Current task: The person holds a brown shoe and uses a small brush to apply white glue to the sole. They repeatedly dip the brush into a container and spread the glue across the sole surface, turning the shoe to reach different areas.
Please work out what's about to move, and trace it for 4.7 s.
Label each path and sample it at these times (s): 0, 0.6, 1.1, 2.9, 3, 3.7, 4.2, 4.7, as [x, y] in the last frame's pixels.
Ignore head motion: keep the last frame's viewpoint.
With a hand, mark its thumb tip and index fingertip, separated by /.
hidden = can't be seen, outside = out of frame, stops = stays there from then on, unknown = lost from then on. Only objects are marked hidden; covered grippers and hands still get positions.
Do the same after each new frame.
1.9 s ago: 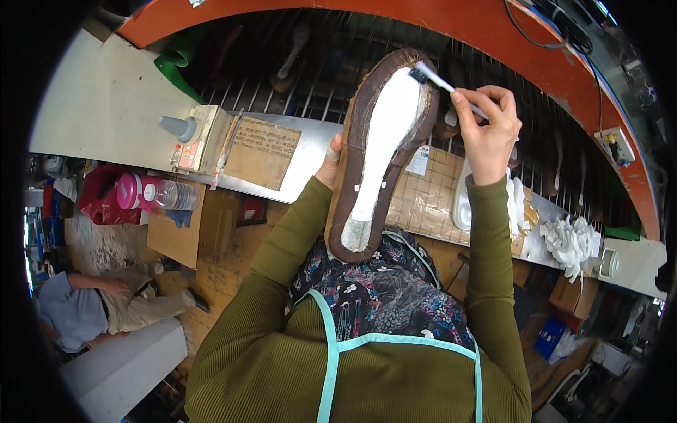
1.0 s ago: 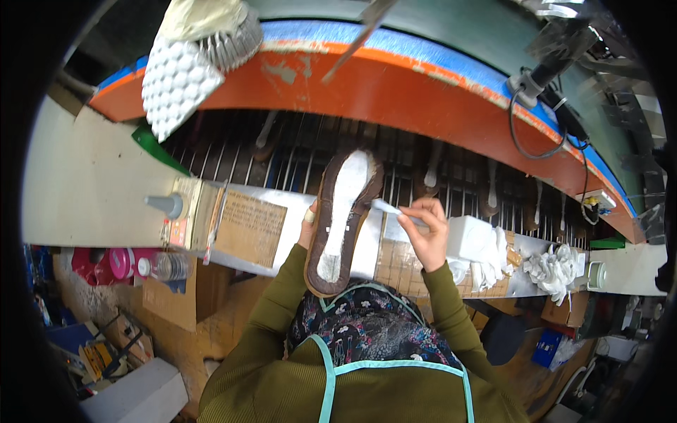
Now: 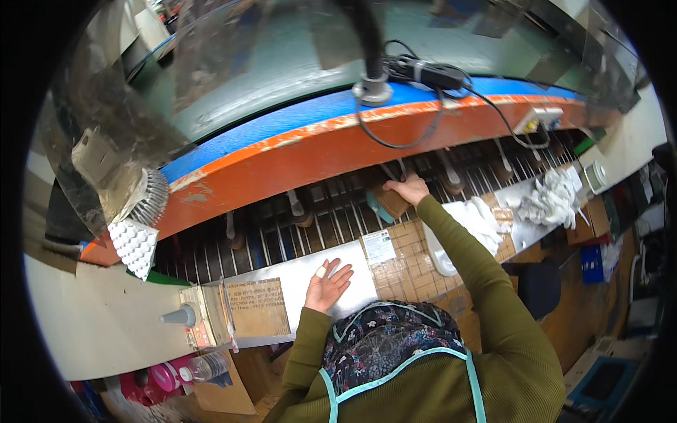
brown suede shoe on a last: [391, 200] [406, 300] [347, 305] [451, 347] [450, 346] [435, 328] [435, 323] [428, 309]
small white glue brush: [403, 169] [466, 265] [458, 259] [460, 204] [459, 206] [450, 285] [456, 286] [455, 327]
left hand: [323, 262]/[340, 260] [354, 330]/[363, 265] [353, 319]/[316, 268] [398, 294]/[396, 273] [398, 292]/[397, 273] [395, 273]/[391, 281] [404, 269]/[385, 266] [404, 263]/[382, 250]
right hand: [386, 187]/[405, 180] [469, 272]/[469, 273] [461, 262]/[464, 261] [467, 218]/[470, 204] [466, 218]/[469, 204] [457, 283]/[454, 274] [461, 288]/[459, 276] [464, 332]/[463, 320]

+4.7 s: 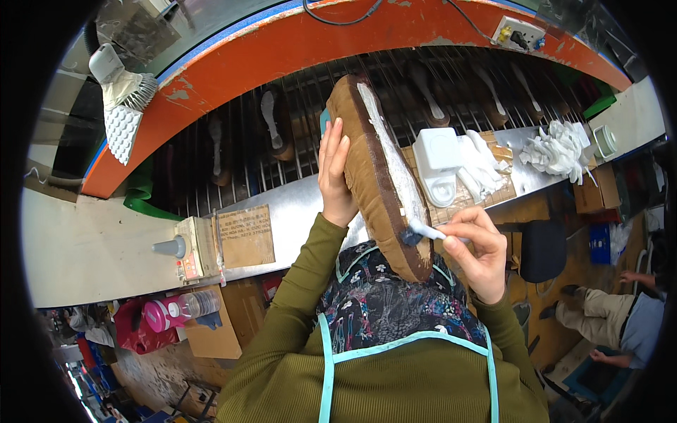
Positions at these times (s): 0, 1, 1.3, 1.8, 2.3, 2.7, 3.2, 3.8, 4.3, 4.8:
brown suede shoe on a last: [381, 178] [385, 172] [393, 171] [405, 176] [419, 181] [407, 189] [307, 196] [369, 192] [407, 177] [393, 176]
small white glue brush: [432, 233] [444, 212] [454, 214] [444, 179] [427, 147] [469, 156] [454, 194] [456, 196] [443, 150] [412, 87]
left hand: [380, 168]/[346, 139] [384, 167]/[357, 129] [387, 168]/[362, 125] [410, 195]/[383, 140] [441, 241]/[429, 185] [422, 249]/[423, 205] [254, 197]/[317, 162] [332, 189]/[355, 171] [395, 194]/[390, 153] [394, 208]/[377, 156]
right hand: [443, 240]/[440, 225] [455, 216]/[451, 203] [463, 219]/[461, 204] [450, 185]/[446, 172] [429, 149]/[424, 134] [466, 168]/[460, 163] [464, 200]/[465, 199] [464, 200]/[461, 202] [460, 161]/[461, 147] [433, 99]/[433, 88]

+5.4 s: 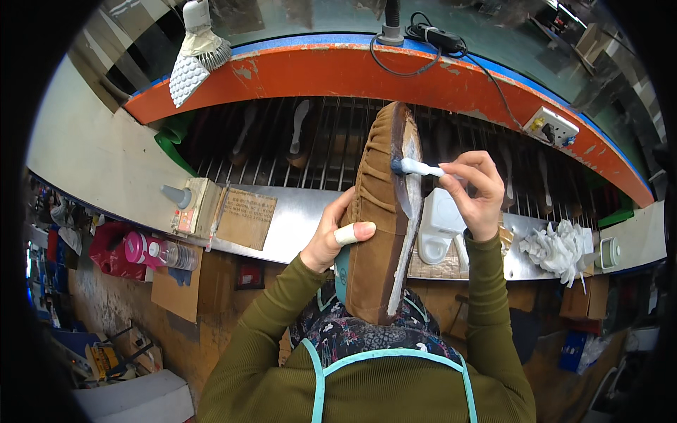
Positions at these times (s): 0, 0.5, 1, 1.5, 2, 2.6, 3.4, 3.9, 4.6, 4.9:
brown suede shoe on a last: [381, 214] [379, 214] [368, 217] [367, 216] [355, 217] [356, 218] [364, 207] [377, 220] [372, 249] [379, 260]
small white glue brush: [426, 169] [424, 194] [409, 219] [421, 191] [395, 258] [400, 226] [402, 272] [417, 265] [408, 246] [394, 243]
left hand: [370, 228]/[377, 187] [363, 219]/[374, 190] [349, 210]/[366, 191] [340, 197]/[377, 195] [336, 204]/[354, 186] [342, 209]/[358, 185] [354, 182]/[367, 170] [375, 177]/[391, 188] [386, 224]/[412, 237] [388, 255]/[410, 281]
right hand: [440, 178]/[443, 166] [436, 201]/[439, 188] [425, 224]/[429, 212] [435, 207]/[438, 199] [403, 272]/[408, 263] [410, 241]/[415, 231] [413, 280]/[414, 270] [429, 272]/[429, 259] [420, 246]/[416, 232] [407, 240]/[401, 227]

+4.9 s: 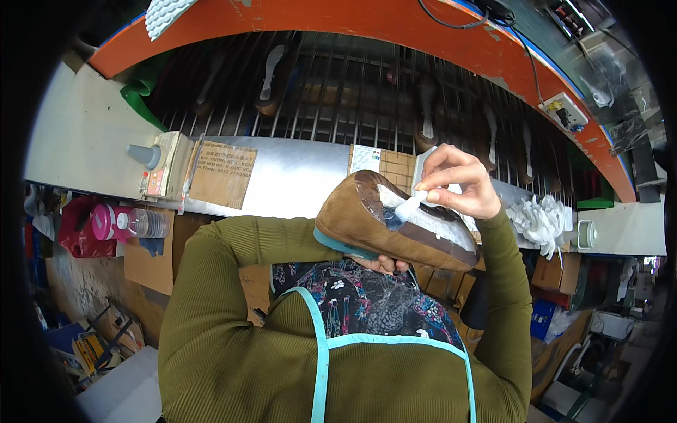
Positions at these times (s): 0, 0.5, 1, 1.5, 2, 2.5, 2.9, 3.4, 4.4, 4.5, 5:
brown suede shoe on a last: [391, 222] [388, 219] [362, 117] [361, 73] [352, 73] stops
brown suede shoe on a last: [426, 111] [426, 111] [426, 111] [426, 111] [429, 128] [417, 126] [393, 180] [342, 132] [420, 181] [428, 178] [429, 193]
small white glue brush: [410, 205] [442, 215] [423, 183] [418, 100] [438, 125] [447, 106] [461, 178] [442, 232] [451, 215] [466, 196] [463, 167]
left hand: [395, 216]/[417, 245] [386, 219]/[412, 254] [333, 124]/[340, 119] [281, 183]/[282, 173] [253, 202]/[256, 195] [287, 176]/[297, 171] [347, 181]/[385, 184] [301, 177]/[311, 121] [366, 167]/[362, 136] [374, 163]/[380, 138] [401, 197]/[405, 176]
right hand: [426, 202]/[420, 188] [458, 204]/[451, 192] [395, 185]/[416, 173] [383, 95]/[403, 93] [412, 139]/[440, 133] [422, 115]/[441, 124] [432, 219]/[449, 200] [445, 240]/[445, 240] [454, 222]/[457, 218] [473, 216]/[481, 209] [473, 189]/[481, 175]

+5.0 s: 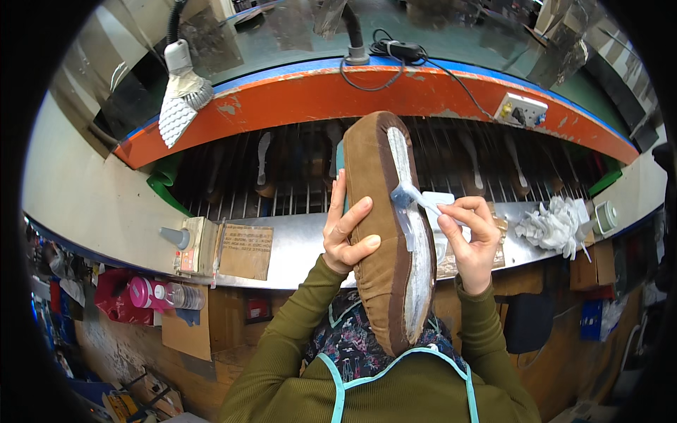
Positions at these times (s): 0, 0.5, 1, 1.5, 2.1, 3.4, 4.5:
brown suede shoe on a last: [387, 233] [367, 241] [361, 240] [361, 225] [360, 223] [369, 211] hidden
small white glue brush: [423, 203] [414, 139] [411, 186] [411, 218] [404, 176] [402, 238] [420, 279]
left hand: [379, 243]/[373, 224] [376, 245]/[365, 236] [367, 245]/[358, 234] [360, 234]/[350, 220] [362, 234]/[352, 218] [339, 213]/[334, 193] unknown
right hand: [439, 218]/[440, 204] [432, 157]/[434, 144] [429, 195]/[428, 181] [431, 218]/[429, 206] [423, 184]/[422, 172] [423, 243]/[424, 231] [428, 290]/[429, 279]

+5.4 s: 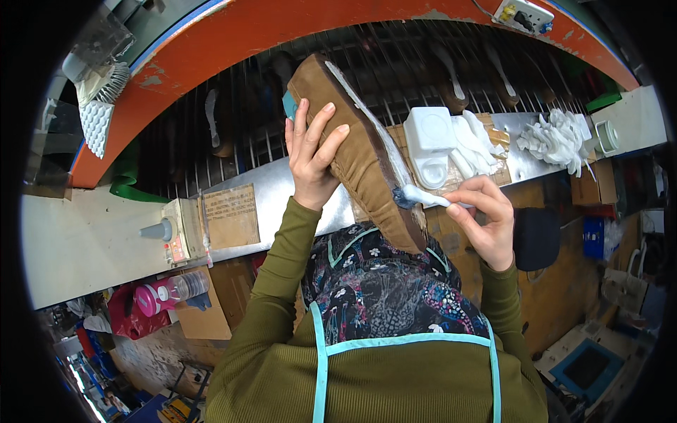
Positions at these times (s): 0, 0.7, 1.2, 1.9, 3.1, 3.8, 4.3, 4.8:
brown suede shoe on a last: [358, 153] [382, 158] [396, 169] [406, 163] [431, 189] [312, 181] [365, 166] [416, 146]
small white glue brush: [429, 199] [449, 203] [447, 166] [449, 159] [477, 170] [447, 176] [453, 180] [459, 134]
left hand: [360, 151]/[348, 128] [371, 154]/[355, 115] [388, 173]/[374, 126] [408, 195]/[387, 131] [429, 252]/[442, 204] [290, 162]/[335, 137] [324, 154]/[349, 142] [408, 179]/[399, 123]
right hand: [448, 207]/[447, 195] [463, 212]/[463, 198] [462, 178]/[460, 165] [461, 169]/[460, 154] [482, 159]/[478, 149] [455, 181]/[455, 181] [460, 186]/[459, 186] [475, 150]/[480, 137]

